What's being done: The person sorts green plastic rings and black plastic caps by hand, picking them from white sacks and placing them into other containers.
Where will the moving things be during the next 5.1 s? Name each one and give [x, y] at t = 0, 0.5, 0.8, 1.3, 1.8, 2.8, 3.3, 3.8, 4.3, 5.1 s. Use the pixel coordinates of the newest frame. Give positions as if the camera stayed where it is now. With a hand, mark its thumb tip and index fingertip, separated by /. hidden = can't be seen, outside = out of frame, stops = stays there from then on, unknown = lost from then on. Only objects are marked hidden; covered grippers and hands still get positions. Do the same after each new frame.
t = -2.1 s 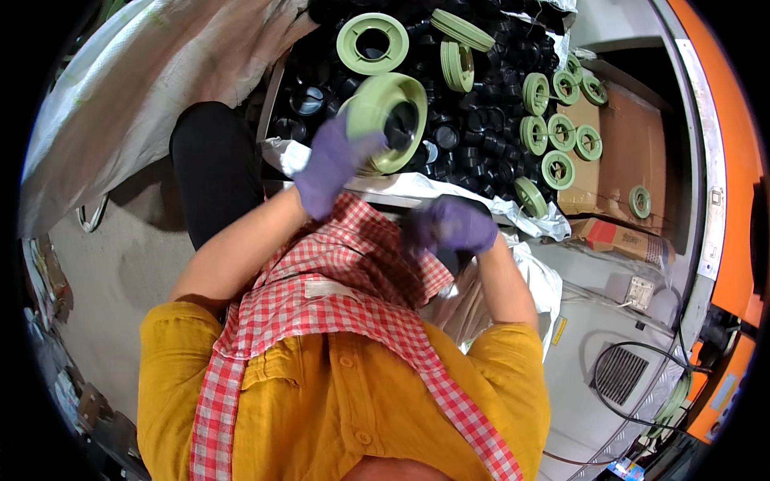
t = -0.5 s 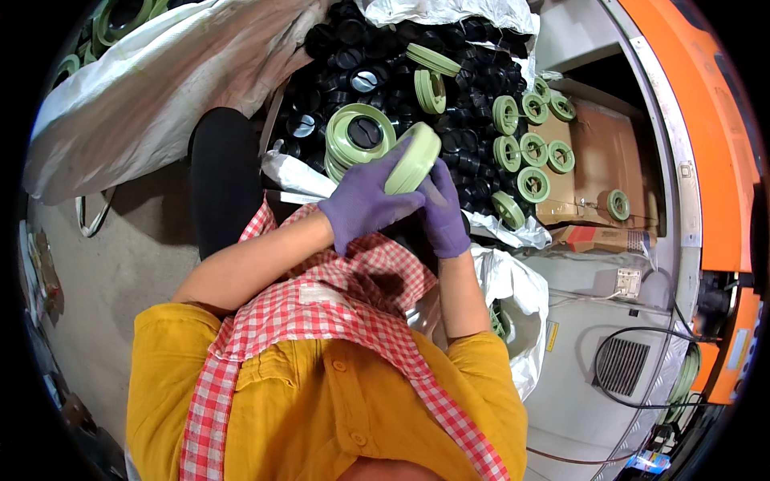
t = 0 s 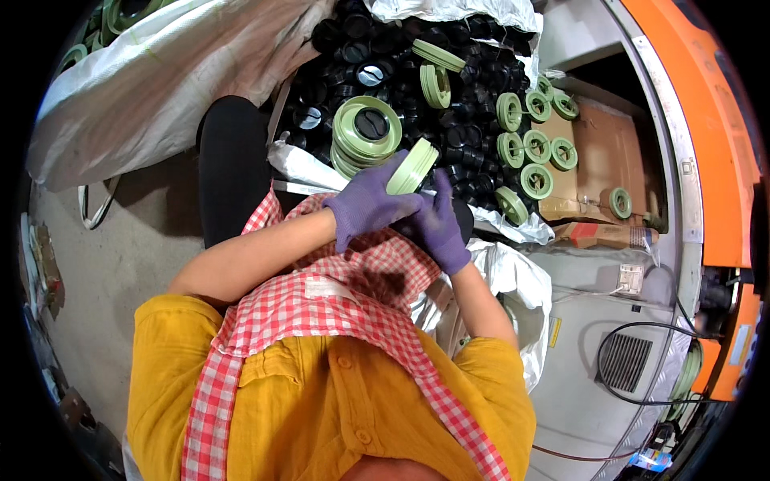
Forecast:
green plastic ring: [411, 167] [367, 109] [375, 105] [372, 108] [372, 108] [372, 108] [372, 108] hidden hidden hidden
green plastic ring: [438, 55] [438, 55] [438, 55] [432, 51] [448, 119] [377, 212] [410, 167] [388, 109] [379, 107] [379, 107]
green plastic ring: [436, 85] [436, 85] [436, 85] [436, 85] [436, 85] [436, 85] [436, 85] [436, 85] [442, 79] [487, 50]
black plastic cap: hidden hidden hidden [439, 154] [461, 137] [395, 219] [395, 163] [396, 110] [383, 106] [383, 106]
left hand: [420, 203]/[419, 163] [355, 101]/[342, 85] [360, 93]/[345, 64] [423, 61]/[432, 48] [461, 145]/[461, 101] [406, 197]/[415, 194] [414, 195]/[416, 157] [374, 107]/[364, 77] [426, 85]/[440, 74] [491, 74]/[489, 54]
right hand: [429, 191]/[420, 175] [436, 179]/[447, 162] [430, 163]/[443, 147] [431, 159]/[440, 153] [466, 132]/[466, 118] [392, 220]/[383, 204] [425, 185]/[402, 174] [432, 169]/[433, 166] [444, 146]/[463, 128] [471, 136]/[497, 126]

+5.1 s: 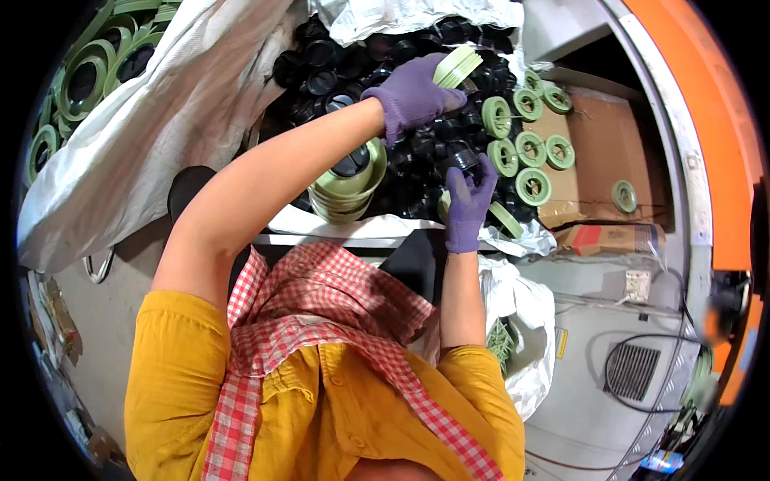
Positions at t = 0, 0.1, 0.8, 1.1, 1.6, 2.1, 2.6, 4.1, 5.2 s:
green plastic ring: [456, 67] [459, 92] [417, 208] [418, 209] [411, 215] [419, 223] [372, 130] [340, 135] hidden
stack of green rings: [346, 186] [346, 186] [346, 186] [346, 186] [346, 186] [346, 186] [346, 186] [404, 205] hidden
black plastic cap: [464, 161] [460, 172] [431, 243] [432, 242] [422, 211] [409, 173] [394, 130] hidden hidden
left hand: [460, 101]/[458, 73] [469, 122]/[469, 100] [433, 233]/[430, 218] [422, 247]/[421, 207] [414, 256]/[412, 207] [413, 267]/[416, 217] [286, 139]/[272, 135] [335, 181]/[338, 122] [313, 205]/[326, 175]
right hand: [449, 169]/[478, 151] [461, 181]/[503, 160] [421, 250]/[432, 212] [409, 257]/[419, 225] [424, 238]/[424, 215] [416, 243]/[437, 205] [377, 145]/[405, 93] [461, 237]/[483, 214] [355, 173]/[352, 154]

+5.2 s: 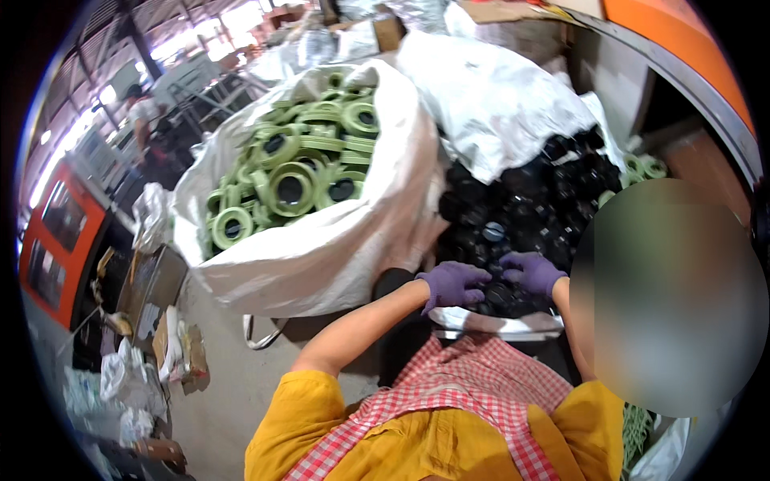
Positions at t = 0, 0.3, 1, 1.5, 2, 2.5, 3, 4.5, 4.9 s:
green plastic ring: [622, 240] [622, 240] [622, 240] [600, 280] [599, 291] stops
green plastic ring: [641, 223] [641, 223] [641, 223] [628, 241] [505, 292] [505, 292] [505, 292] [484, 258] [453, 272]
green plastic ring: [662, 214] [662, 214] [665, 213] [644, 234] [567, 290] [567, 290] [567, 290] hidden [497, 296]
green plastic ring: [628, 183] [628, 183] [628, 183] [628, 183] [628, 183] [632, 192] [597, 218] [607, 234] [607, 234]
left hand: [479, 297]/[487, 277] [501, 342]/[507, 314] [506, 350]/[512, 329] [504, 356]/[510, 333] [502, 352]/[509, 338] [506, 351]/[513, 336] [507, 341]/[520, 320] [455, 244]/[457, 248] [474, 266]/[456, 252]
right hand: [507, 275]/[503, 262] [576, 283]/[576, 272] [648, 238]/[666, 220] [630, 248]/[642, 233] [627, 198]/[633, 196] [615, 209]/[629, 186] [589, 241]/[597, 212] [526, 257]/[523, 251] [492, 310]/[506, 283]

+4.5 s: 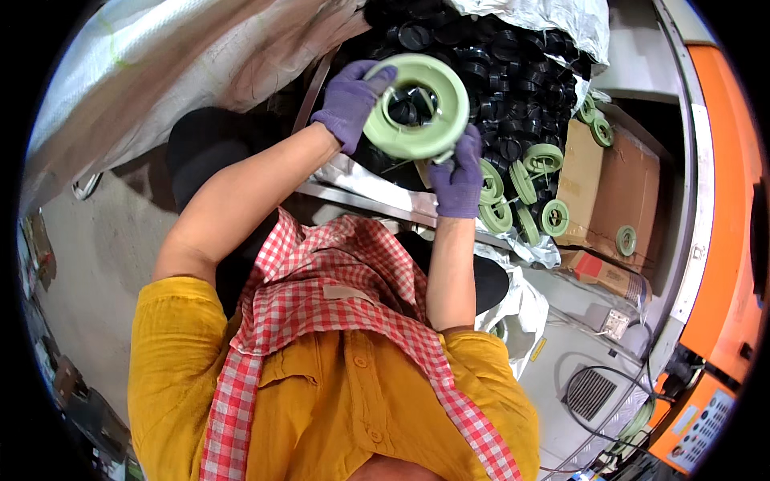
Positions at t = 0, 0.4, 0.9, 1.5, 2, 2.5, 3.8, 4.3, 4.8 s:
green plastic ring: [487, 182] [487, 182] [487, 182] [487, 182] [470, 176] [445, 152] [431, 87] stops
green plastic ring: [415, 106] [354, 98] [347, 106] stops
green plastic ring: hidden [394, 146] [464, 156] [427, 123] [385, 93] stops
green plastic ring: [494, 213] [494, 213] [494, 213] [494, 213] [494, 213] [494, 213] [460, 135] [449, 142] [454, 135]
bunch of green plastic sprues: hidden hidden [433, 151] [473, 161] [497, 168] hidden [518, 183] hidden hidden
left hand: [387, 69]/[380, 71] [388, 103]/[369, 70] [412, 80]/[402, 66] [406, 91]/[399, 112] [400, 97]/[375, 60] [469, 147]/[459, 128] [459, 130]/[459, 110] [454, 123]/[440, 109] [451, 105]/[441, 91]
right hand: [474, 139]/[471, 127] [386, 166]/[413, 136] [460, 155]/[472, 142] [435, 138]/[451, 119] [466, 198]/[478, 167] [466, 182]/[489, 144] [507, 169]/[504, 153] [490, 165]/[468, 137] [516, 171]/[474, 134]

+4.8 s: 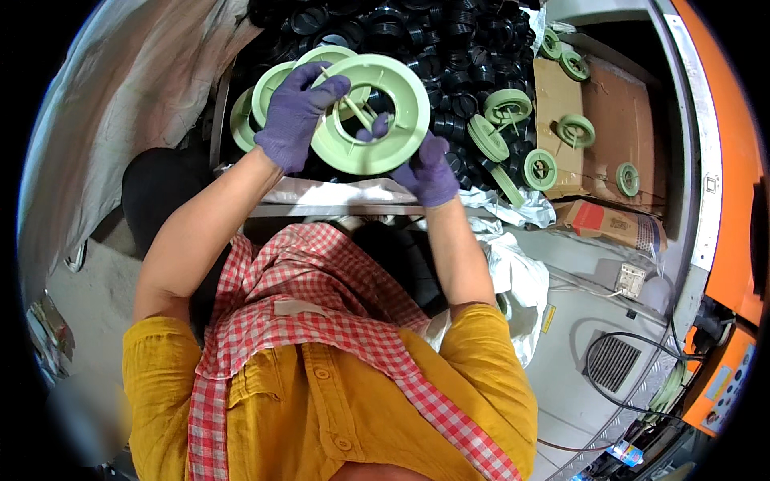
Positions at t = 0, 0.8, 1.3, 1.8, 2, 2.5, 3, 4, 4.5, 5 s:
green plastic ring: [487, 137] [388, 128] [392, 125] [372, 127] [373, 131] [357, 132] [356, 156] [346, 164] [341, 168] [341, 168]
green plastic ring: [368, 114] [334, 85] [334, 85] [334, 85] [334, 85] [334, 85] [334, 85] hidden hidden hidden
green plastic ring: [508, 107] [508, 107] [508, 107] [508, 107] [508, 107] [508, 107] [502, 121] [374, 128] [351, 84] [283, 51]
bunch of green plastic sprues: hidden [441, 126] [397, 132] [457, 128] [476, 127] [513, 128] hidden hidden [401, 156] [505, 179]
left hand: [346, 83]/[339, 72] [378, 119]/[372, 89] [375, 121]/[368, 86] [360, 97]/[361, 91] [361, 103]/[355, 96] [347, 113]/[345, 92] [355, 158]/[364, 128] [366, 105]/[359, 89] [316, 54]/[319, 50] [331, 69]/[301, 35]
right hand: [439, 135]/[390, 105] [410, 173]/[419, 146] [445, 140]/[407, 106] [367, 155]/[378, 108] [387, 139]/[395, 115] [500, 117]/[511, 106] [508, 112]/[514, 99] [392, 150]/[391, 109] [441, 131]/[419, 118] [499, 187]/[515, 174]

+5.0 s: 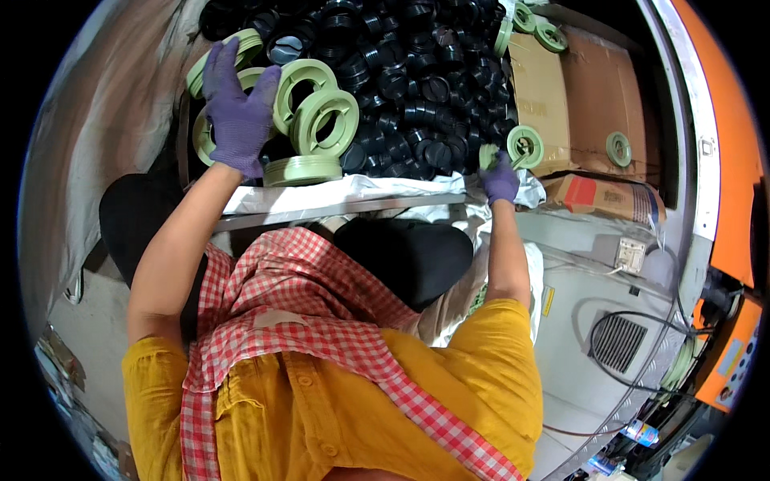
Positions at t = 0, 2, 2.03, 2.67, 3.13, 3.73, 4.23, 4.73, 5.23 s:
green plastic ring: [490, 159] [269, 78] [268, 81] [282, 81] [300, 94] hidden hidden hidden hidden
green plastic ring: [525, 147] [525, 147] [525, 147] [525, 147] [519, 142] [281, 161] [312, 175] [290, 126] [251, 88]
bunch of green plastic sprues: [487, 158] [497, 320] [485, 308] hidden hidden hidden hidden hidden hidden
left hand: [275, 71]/[240, 43] [250, 77]/[224, 66] [251, 82]/[219, 68] [278, 135]/[286, 96] [292, 152]/[307, 108] [284, 106]/[283, 98] [329, 193]/[308, 111] [303, 121]/[302, 90] [279, 70]/[288, 60]
right hand: [482, 167]/[497, 152] [463, 316]/[491, 308] [449, 321]/[475, 308] [515, 159]/[514, 161] [508, 151]/[512, 147] [298, 192]/[321, 125] [357, 165]/[365, 142] [511, 316]/[515, 308] [503, 182]/[505, 177]

